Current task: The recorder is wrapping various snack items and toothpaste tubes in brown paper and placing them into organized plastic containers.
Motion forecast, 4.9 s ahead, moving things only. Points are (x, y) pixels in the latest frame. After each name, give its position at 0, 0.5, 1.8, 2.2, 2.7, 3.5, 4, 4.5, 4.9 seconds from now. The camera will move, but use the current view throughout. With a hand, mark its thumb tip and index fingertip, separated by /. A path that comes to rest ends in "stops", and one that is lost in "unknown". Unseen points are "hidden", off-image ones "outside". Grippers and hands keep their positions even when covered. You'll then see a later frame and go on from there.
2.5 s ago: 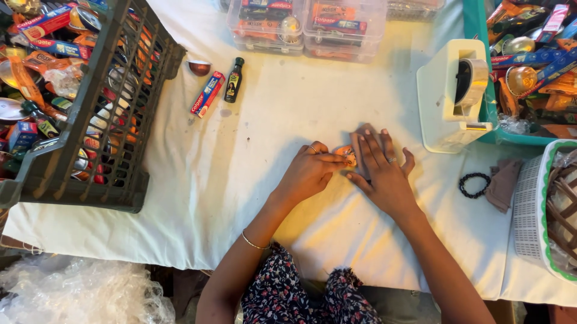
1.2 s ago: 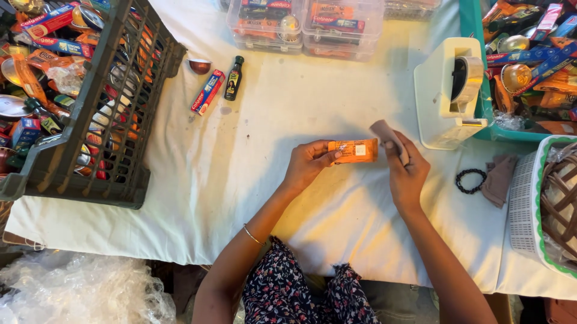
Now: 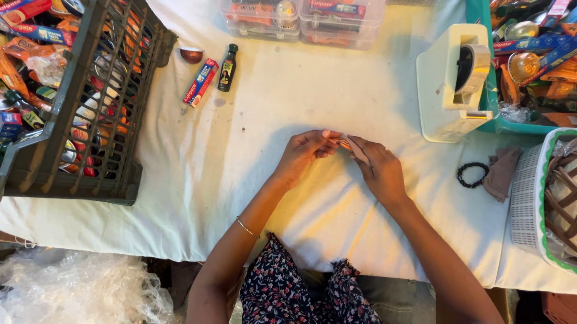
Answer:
small orange sachet: (341, 142) (349, 146) (347, 146) (341, 151) (334, 149) (341, 152) (322, 161) (322, 157) (327, 154)
folded brown cloth: (358, 150) (380, 144) (376, 152) (366, 150) (347, 153) (376, 141) (337, 163) (340, 165) (349, 167)
left hand: (326, 133)/(338, 136) (333, 140)/(331, 139) (333, 145)/(337, 146) (330, 145)/(321, 155) (322, 137)/(325, 153) (324, 135)/(327, 142) (322, 145)/(326, 123) (318, 141)/(327, 132) (316, 137)/(325, 131)
right hand: (355, 157)/(352, 135) (362, 148)/(362, 137) (357, 153)/(359, 141) (346, 166)/(362, 118) (351, 164)/(343, 139) (370, 147)/(372, 130) (350, 174)/(336, 145) (351, 175)/(339, 148) (348, 170)/(345, 152)

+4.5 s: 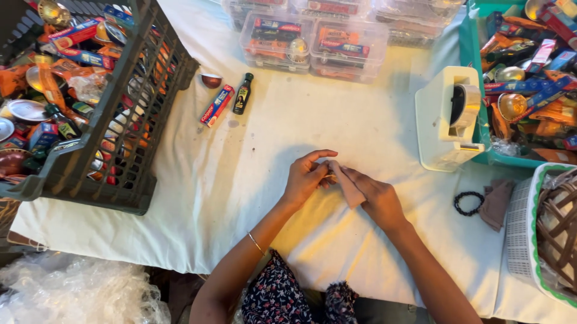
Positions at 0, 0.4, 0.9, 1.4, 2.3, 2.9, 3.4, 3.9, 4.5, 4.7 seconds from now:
small orange sachet: (331, 178) (336, 176) (304, 134) (305, 119) stops
folded brown cloth: (348, 186) (357, 188) (351, 187) (354, 189) (401, 157) (338, 189) (339, 180) (336, 182) (353, 173) (371, 162)
miniature Colgate toothpaste box: (217, 106) (217, 106) (217, 106) (217, 106) (342, 155) (354, 161) (356, 161) stops
left hand: (328, 163)/(336, 155) (326, 159)/(334, 154) (289, 135)/(292, 127) (252, 99)/(255, 91) (323, 166)/(322, 152) (330, 175)/(332, 145) (333, 178)/(337, 146) (337, 183)/(338, 143) (339, 183)/(340, 143) (342, 183)/(340, 141)
right hand: (359, 197)/(347, 170) (356, 191)/(352, 175) (356, 189)/(350, 174) (356, 191)/(350, 174) (391, 163)/(404, 143) (329, 211)/(333, 172) (338, 197)/(338, 170) (332, 201)/(333, 173) (350, 186)/(356, 164) (368, 173)/(381, 148)

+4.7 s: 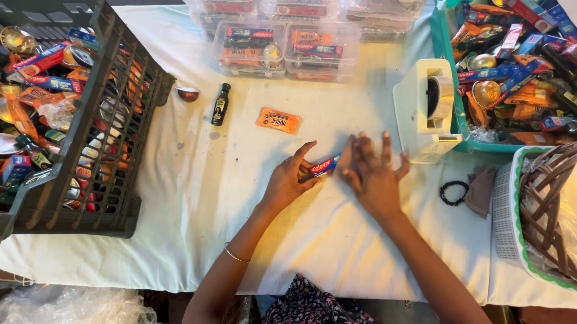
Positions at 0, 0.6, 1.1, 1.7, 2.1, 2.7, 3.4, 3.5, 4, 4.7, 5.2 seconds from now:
folded brown cloth: (346, 159) (330, 166) (336, 165) (324, 174) (345, 158) (347, 158) (329, 169) (314, 184) (319, 179) (316, 178) (332, 169)
right hand: (344, 170)/(355, 145) (328, 186)/(335, 160) (332, 182)/(340, 151) (323, 191)/(327, 163) (342, 172)/(351, 144) (344, 172)/(353, 143) (328, 189)/(333, 161) (312, 207)/(309, 173) (319, 198)/(320, 167) (319, 199)/(320, 171) (332, 189)/(337, 162)

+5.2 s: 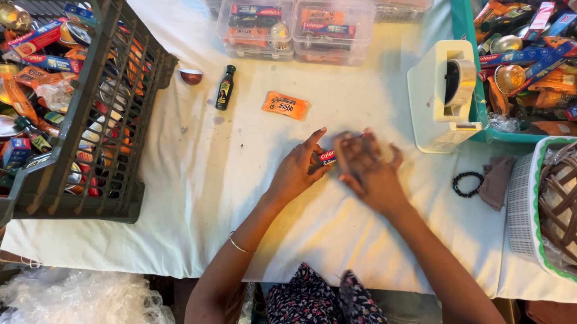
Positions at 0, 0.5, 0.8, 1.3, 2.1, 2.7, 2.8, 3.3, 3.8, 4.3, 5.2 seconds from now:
folded brown cloth: (341, 157) (352, 151) (328, 166) (323, 164) (355, 146) (350, 147) (342, 150) (342, 154) (348, 155) (356, 147) (329, 162)
miniature Colgate toothpaste box: (335, 154) (338, 152) (344, 149) (346, 148) (340, 152) (337, 152) (341, 153) (335, 162) (335, 166) (339, 159) (344, 151)
left hand: (328, 171)/(322, 129) (328, 171)/(321, 129) (325, 171)/(320, 130) (323, 172)/(321, 130) (327, 171)/(322, 130) (328, 170)/(326, 134) (330, 169)/(332, 138) (328, 170)/(334, 146) (329, 173)/(335, 148) (325, 168)/(325, 153) (323, 174)/(319, 160)
right hand: (340, 177)/(346, 150) (344, 171)/(357, 138) (327, 186)/(331, 152) (326, 183)/(328, 157) (347, 166)/(361, 134) (352, 161)/(355, 135) (345, 168)/(342, 145) (346, 168)/(339, 156) (341, 173)/(338, 162) (360, 164)/(362, 148) (338, 176)/(327, 153)

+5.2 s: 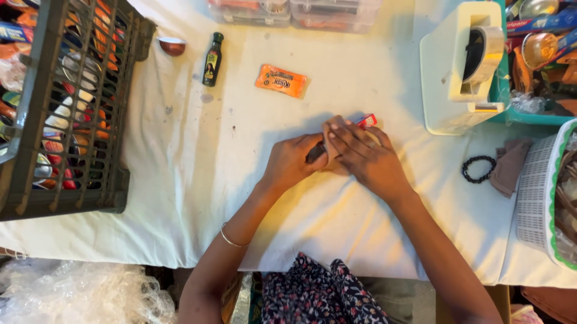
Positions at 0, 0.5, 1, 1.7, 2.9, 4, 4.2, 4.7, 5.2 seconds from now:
folded brown cloth: (334, 144) (362, 128) (364, 127) (363, 127) (355, 129) (349, 124) (347, 122) stops
miniature Colgate toothpaste box: (350, 131) (344, 135) (344, 137) (344, 136) (340, 140) (333, 125) (330, 125) stops
left hand: (327, 157)/(322, 141) (330, 153)/(326, 140) (331, 156)/(326, 138) (331, 156)/(327, 138) (332, 157)/(327, 141) (336, 145)/(332, 134) (335, 145)/(331, 132) (334, 144)/(330, 131) (330, 147)/(327, 132)
right hand: (343, 159)/(332, 134) (364, 141)/(367, 112) (365, 141)/(369, 113) (364, 143)/(366, 114) (362, 149)/(352, 122) (352, 142)/(353, 114) (351, 140)/(352, 112) (352, 137)/(351, 109) (346, 139)/(348, 110)

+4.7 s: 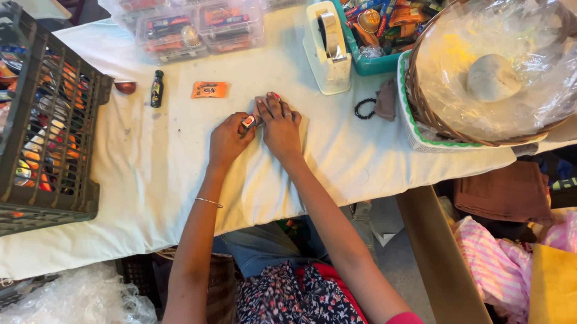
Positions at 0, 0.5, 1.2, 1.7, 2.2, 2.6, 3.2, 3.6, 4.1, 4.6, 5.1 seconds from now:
left hand: (254, 128)/(248, 118) (250, 130)/(244, 118) (253, 129)/(248, 119) (253, 128)/(248, 118) (262, 179)/(254, 157) (264, 223)/(256, 214) (251, 245)/(245, 219) (250, 143)/(260, 135) (234, 108)/(216, 91) (238, 113)/(219, 91) (241, 115)/(235, 100)

